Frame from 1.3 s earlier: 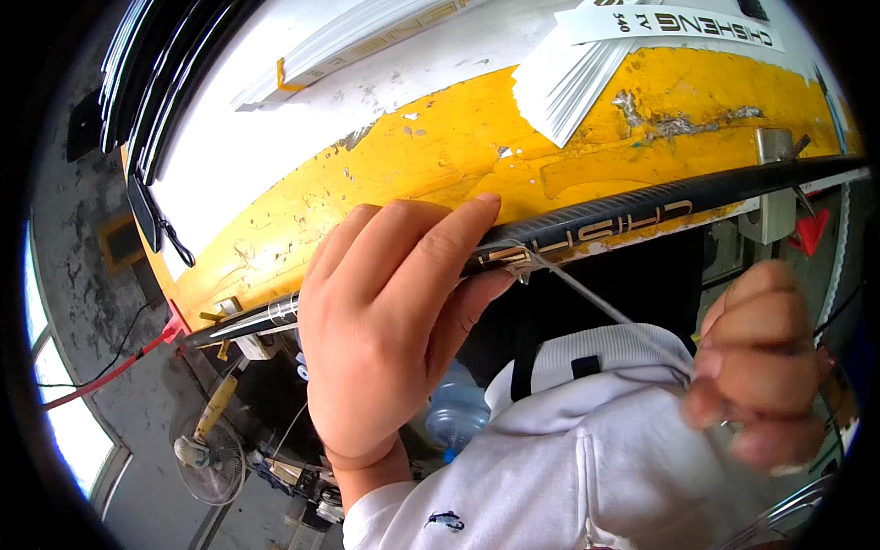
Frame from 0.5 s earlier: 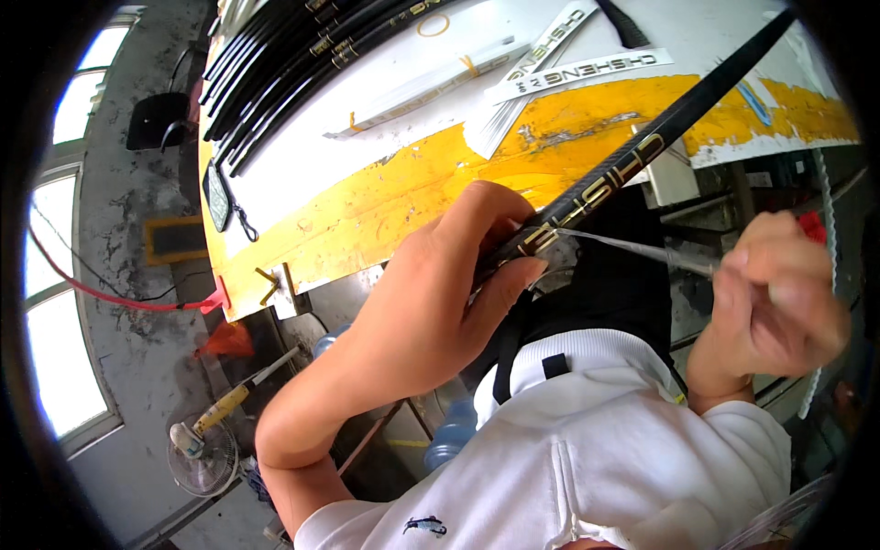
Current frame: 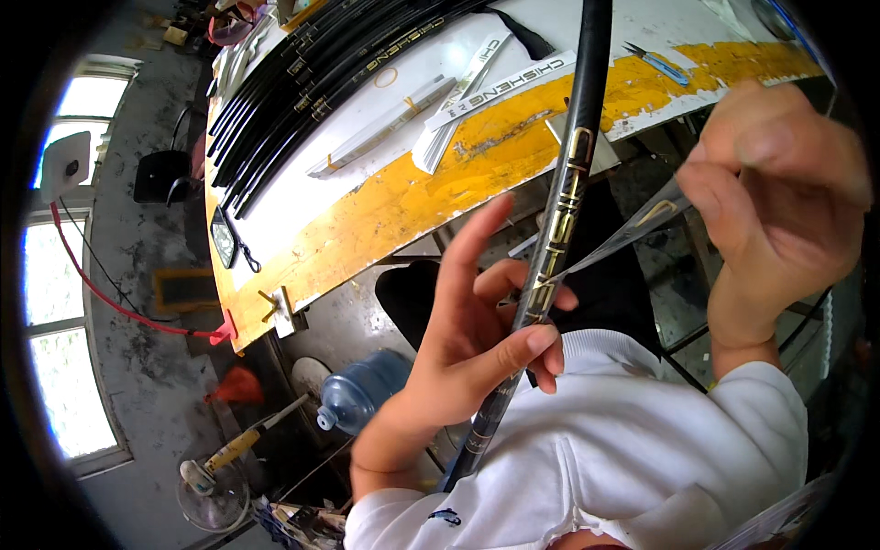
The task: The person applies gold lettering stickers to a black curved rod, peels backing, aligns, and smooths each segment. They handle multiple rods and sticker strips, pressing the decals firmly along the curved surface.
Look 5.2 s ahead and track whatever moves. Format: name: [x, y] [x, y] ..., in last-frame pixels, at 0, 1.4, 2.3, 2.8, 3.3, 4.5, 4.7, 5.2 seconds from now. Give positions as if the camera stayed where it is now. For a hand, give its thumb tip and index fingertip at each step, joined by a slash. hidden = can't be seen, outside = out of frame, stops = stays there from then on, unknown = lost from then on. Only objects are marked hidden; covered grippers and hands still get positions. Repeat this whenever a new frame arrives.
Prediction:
black rod with gold lettering: [565, 206] [532, 187] [536, 171] [490, 219] [461, 240] [502, 252] [509, 254] [502, 269]
clear sticker strip with gold letters: [635, 230] [537, 234] [523, 180] [487, 173] [465, 173] [517, 180] [525, 181] [514, 187]
blue-handled thread snips: [660, 65] [660, 65] [654, 64] [647, 46] [708, 175] [620, 293] [621, 294] [624, 306]
left hand: [552, 341]/[496, 202] [461, 352]/[498, 216] [455, 341]/[520, 166] [404, 351]/[497, 174] [389, 346]/[487, 171] unknown
right hand: [690, 171]/[741, 157] [594, 525]/[581, 539] [664, 69]/[665, 42] [668, 54]/[660, 39] [686, 195]/[649, 148] [579, 341]/[612, 288] [579, 346]/[612, 288] [592, 348]/[617, 301]

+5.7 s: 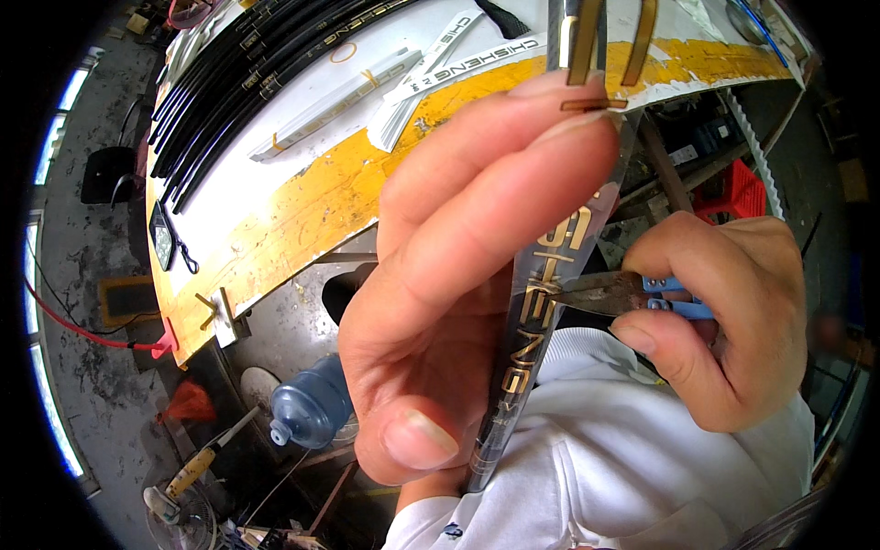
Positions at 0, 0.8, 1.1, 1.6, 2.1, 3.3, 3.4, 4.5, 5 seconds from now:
black rod with gold lettering: [564, 236] [552, 255] [546, 253] [551, 269] [530, 301] [461, 423] [462, 423] [453, 273] [554, 129]
clear sticker strip with gold letters: [600, 107] [586, 120] [584, 115] [592, 125] [562, 149] [565, 244] [567, 243] [371, 190] [418, 70]
blue-handled thread snips: [642, 294] [621, 302] [623, 307] [614, 313] [638, 321] [628, 340] [627, 339] [791, 360] [608, 13]
left hand: [311, 421]/[360, 75] [283, 473]/[348, 93] [377, 507]/[410, 79] [386, 520]/[434, 82] [406, 523]/[465, 153] [301, 533]/[415, 279] [306, 534]/[395, 275] [343, 540]/[264, 122] [441, 410]/[373, 90]
right hand: [629, 338]/[652, 293] [612, 339]/[635, 293] [617, 346]/[640, 296] [600, 362]/[623, 302] [629, 353]/[657, 311] [624, 365]/[646, 312] [620, 367]/[644, 314] [729, 290]/[717, 212] [609, 25]/[615, 17]

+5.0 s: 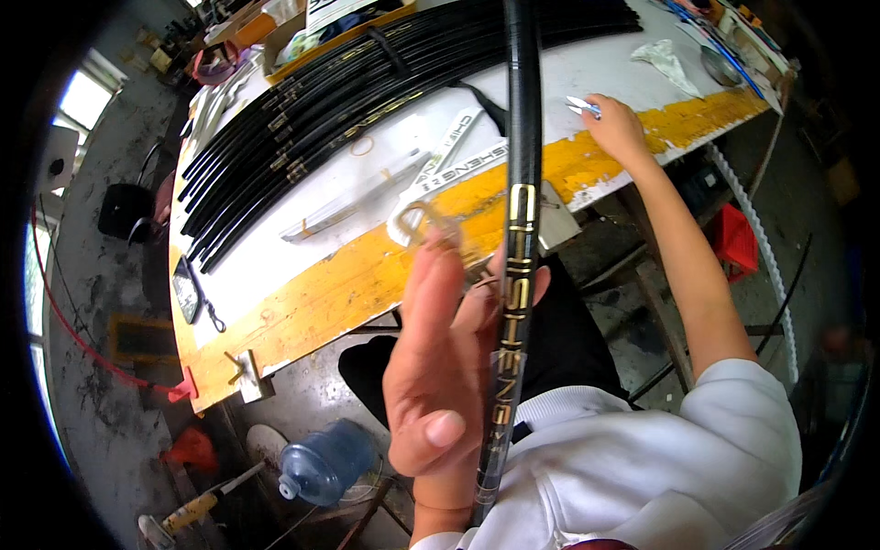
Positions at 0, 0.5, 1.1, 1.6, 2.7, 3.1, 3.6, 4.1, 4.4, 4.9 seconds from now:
black rod with gold lettering: [521, 268] [550, 239] [559, 285] [540, 302] [567, 295] [493, 286] [396, 283] [382, 284] [400, 287] [364, 288]
clear sticker strip with gold letters: [440, 231] [534, 181] [672, 248] [592, 302] [605, 172] [466, 145] [493, 281] [455, 260] [472, 291] [411, 341]
left hand: [458, 430]/[407, 229] [511, 395]/[516, 215] [542, 464]/[497, 267] [485, 359]/[555, 378] [507, 498]/[524, 427] [351, 432]/[327, 409] [266, 366]/[258, 343] [268, 357]/[262, 334] [271, 356]/[260, 336] [399, 383]/[401, 333]
right hand: [589, 111]/[595, 101] [544, 233]/[505, 121] [691, 91]/[666, 117] [645, 151]/[618, 211] [668, 62]/[617, 96] [652, 127]/[605, 129] [543, 202]/[522, 215] [496, 222]/[483, 228] [506, 241]/[495, 250] [465, 302]/[438, 300]

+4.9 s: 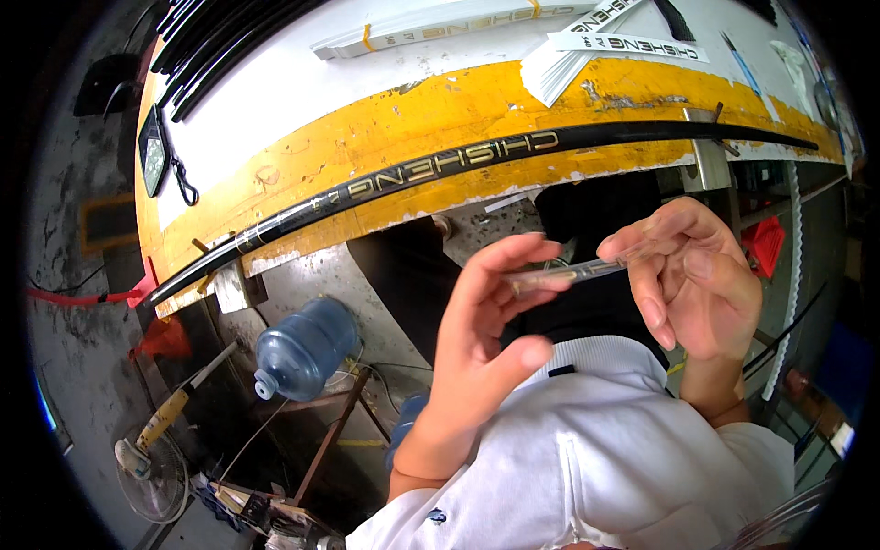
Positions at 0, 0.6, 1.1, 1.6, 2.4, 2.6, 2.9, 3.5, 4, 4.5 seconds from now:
clear sticker strip with gold letters: [575, 272] [619, 304] [649, 314] [656, 308] [630, 334] [628, 328] [621, 337] [617, 315] [575, 248] [512, 189]
left hand: [551, 345]/[525, 239] [559, 322]/[563, 299] [594, 378]/[566, 278] [623, 320]/[621, 302] [609, 349]/[592, 311] [574, 336]/[565, 313] [550, 331]/[553, 318] [561, 334]/[554, 327] [514, 290]/[493, 281] [446, 227]/[425, 226]
right hand: [698, 251]/[646, 223] [721, 319]/[686, 292] [723, 339]/[704, 272] [718, 338]/[714, 276] [686, 327]/[687, 314] [692, 318]/[689, 301] [694, 319]/[689, 298] [685, 295]/[688, 280] [633, 235]/[658, 206] [591, 186]/[602, 150]

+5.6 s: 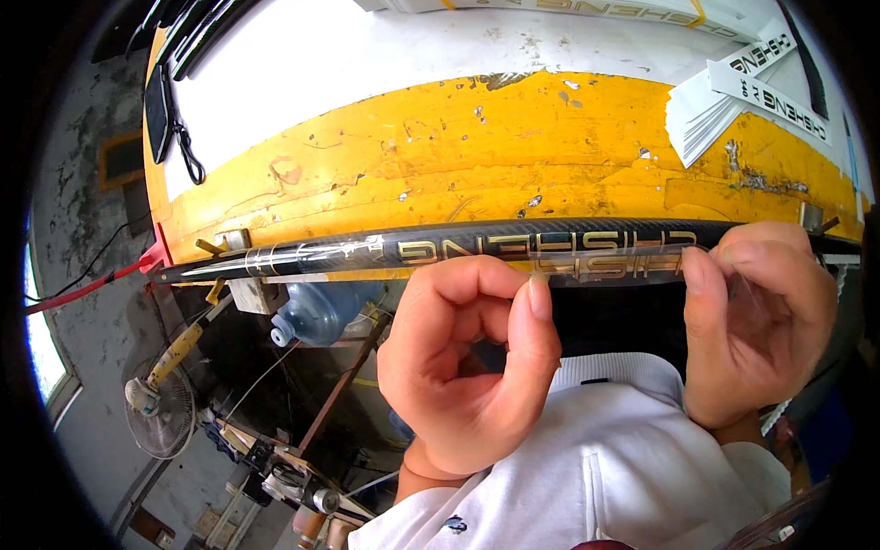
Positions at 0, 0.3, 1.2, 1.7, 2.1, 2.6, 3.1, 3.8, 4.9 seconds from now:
clear sticker strip with gold letters: [612, 265] [607, 250] [605, 248] [606, 251] [601, 250] [602, 248] [599, 249] [592, 252] [589, 245]
left hand: [538, 292]/[506, 281] [534, 274]/[505, 270] [537, 274]/[501, 280] [535, 272]/[500, 281] [528, 272]/[490, 283] [522, 270]/[485, 290] [516, 266]/[479, 290] [514, 266]/[477, 289] [516, 249]/[490, 278]
right hand: [698, 270]/[737, 244] [688, 259]/[721, 234] [669, 253]/[703, 213] [667, 254]/[699, 218] [672, 263]/[714, 232] [658, 245]/[728, 222] [677, 232]/[733, 209] [703, 252]/[731, 234] [655, 321]/[660, 230]

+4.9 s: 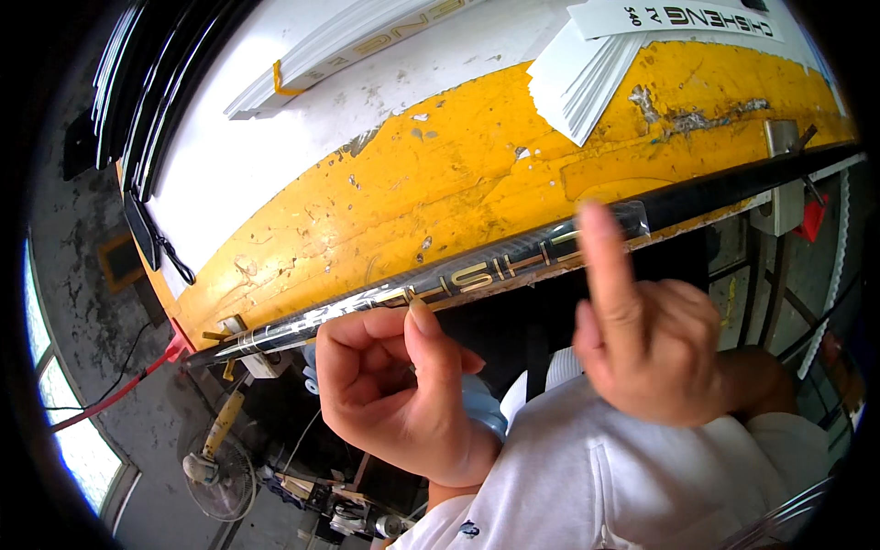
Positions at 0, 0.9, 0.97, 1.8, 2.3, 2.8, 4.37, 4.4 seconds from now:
black rod with gold lettering: [481, 261] [481, 261] [481, 261] [523, 311] [690, 247] [800, 263] hidden hidden
clear sticker strip with gold letters: [495, 268] [524, 255] [521, 255] [525, 333] [695, 257] [785, 312] hidden hidden
left hand: [413, 299]/[402, 327] [326, 340]/[317, 306] [325, 340]/[316, 305] [428, 399]/[304, 319] [578, 445]/[553, 422] [605, 415]/[585, 404] [615, 428]/[592, 433] [616, 425]/[595, 430]
right hand: [615, 309]/[572, 226] [519, 311]/[438, 254] [519, 308]/[432, 254] [767, 245]/[781, 209] [765, 450]/[791, 413] unknown

